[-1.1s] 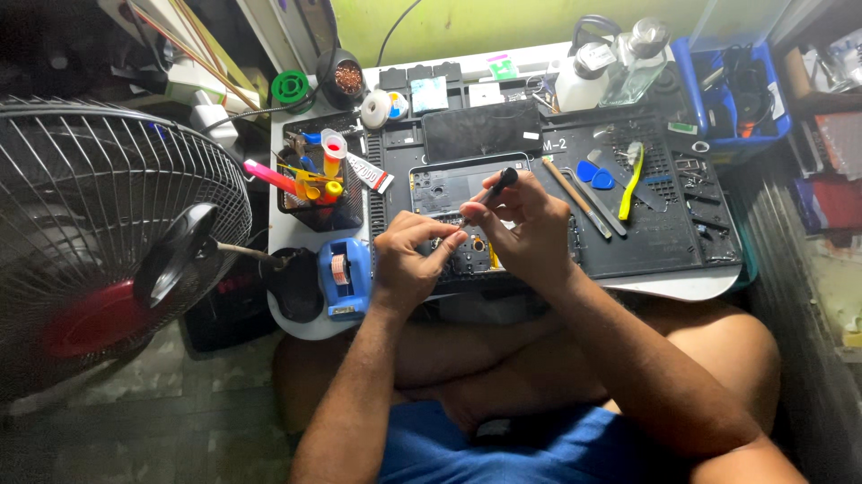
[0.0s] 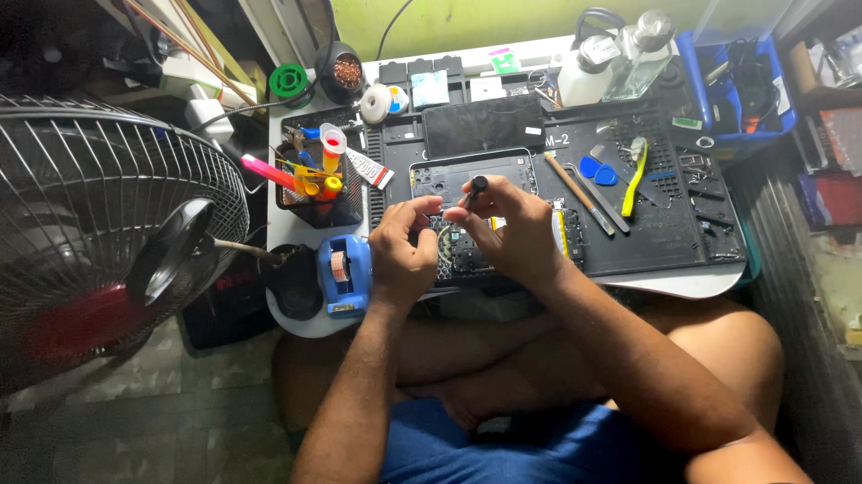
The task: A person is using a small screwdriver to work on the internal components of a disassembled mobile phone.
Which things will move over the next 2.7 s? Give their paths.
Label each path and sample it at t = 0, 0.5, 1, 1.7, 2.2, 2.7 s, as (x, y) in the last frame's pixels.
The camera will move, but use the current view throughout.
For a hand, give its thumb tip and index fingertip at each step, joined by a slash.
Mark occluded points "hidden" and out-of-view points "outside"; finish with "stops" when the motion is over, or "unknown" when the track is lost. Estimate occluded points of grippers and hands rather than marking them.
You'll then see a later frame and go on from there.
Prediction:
small black-handled screwdriver: (471, 196) (453, 202) (451, 199) (452, 200) hidden hidden
right hand: (450, 210)/(465, 192) (438, 213)/(430, 188) (443, 209)/(443, 187) (437, 215)/(444, 192) (446, 217)/(445, 194) (436, 205)/(433, 134)

